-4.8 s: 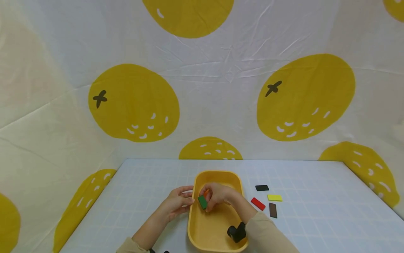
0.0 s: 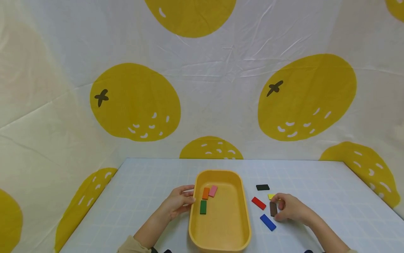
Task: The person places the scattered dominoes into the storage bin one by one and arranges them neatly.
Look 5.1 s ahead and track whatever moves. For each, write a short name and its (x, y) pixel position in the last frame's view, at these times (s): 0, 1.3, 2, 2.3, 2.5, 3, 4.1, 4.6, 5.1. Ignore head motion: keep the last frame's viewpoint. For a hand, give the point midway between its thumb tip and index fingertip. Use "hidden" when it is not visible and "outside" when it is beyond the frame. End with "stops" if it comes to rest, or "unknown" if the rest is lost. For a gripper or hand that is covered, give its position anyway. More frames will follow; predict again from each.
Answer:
brown domino: (273, 209) (255, 183) (233, 177) (223, 179) (221, 179) (212, 182) (209, 201) (210, 201) (211, 205)
right hand: (274, 213) (254, 187) (232, 181) (223, 183) (221, 183) (211, 186) (209, 205) stops

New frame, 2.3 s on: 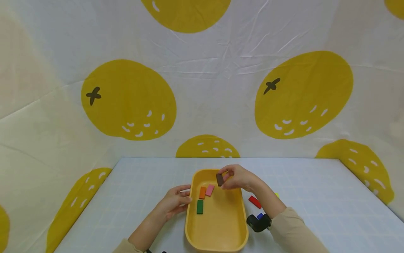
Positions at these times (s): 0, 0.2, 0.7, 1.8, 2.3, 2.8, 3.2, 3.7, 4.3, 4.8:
brown domino: (220, 179) (218, 179) (209, 182) (206, 201) (207, 201) (208, 205) stops
right hand: (220, 183) (218, 183) (208, 186) (205, 205) (206, 206) (207, 206) (206, 198) (215, 185) (239, 181) (257, 184)

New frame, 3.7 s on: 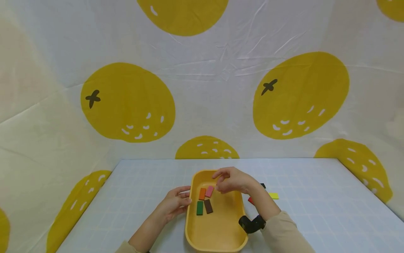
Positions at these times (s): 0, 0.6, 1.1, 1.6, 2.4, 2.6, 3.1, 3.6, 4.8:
yellow domino: (273, 196) (273, 196) (273, 196) (273, 196) (273, 196) (270, 197) (268, 195) (265, 190) (256, 185)
right hand: (214, 186) (238, 181) (256, 184) (270, 191) (277, 198) (276, 199) (275, 200) (271, 195) (259, 186)

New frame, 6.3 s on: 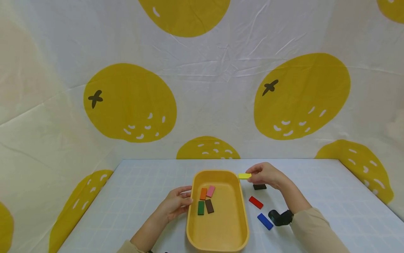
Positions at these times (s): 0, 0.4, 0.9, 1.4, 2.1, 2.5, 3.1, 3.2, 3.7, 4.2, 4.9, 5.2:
yellow domino: (244, 176) (234, 173) (228, 175) (224, 174) (219, 176) (221, 180) (221, 182) (221, 184) (221, 190) stops
right hand: (246, 178) (237, 176) (230, 177) (226, 177) (222, 179) (223, 182) (224, 185) (223, 186) (222, 185) (237, 174) (253, 189) (257, 197)

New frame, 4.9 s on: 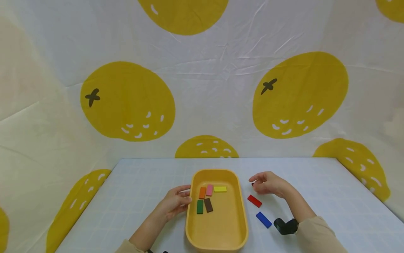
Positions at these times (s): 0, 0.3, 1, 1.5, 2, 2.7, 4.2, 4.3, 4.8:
red domino: (254, 201) (254, 201) (254, 201) (251, 193) (247, 183) (235, 174) (216, 178) (215, 179) (214, 185)
right hand: (251, 187) (256, 196) (255, 204) (252, 198) (248, 186) (236, 177) (216, 182) (216, 183) (214, 188)

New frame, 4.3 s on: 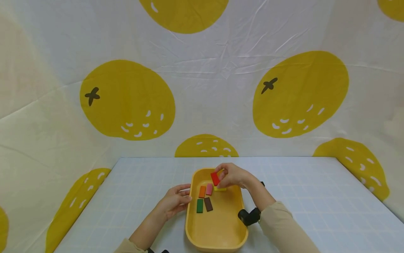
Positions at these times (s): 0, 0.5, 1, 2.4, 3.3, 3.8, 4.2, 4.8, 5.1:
red domino: (215, 179) (214, 185) (216, 192) (218, 199) stops
right hand: (216, 182) (214, 187) (215, 196) (230, 179) (260, 196) (264, 214) (265, 220) (264, 225) (265, 225)

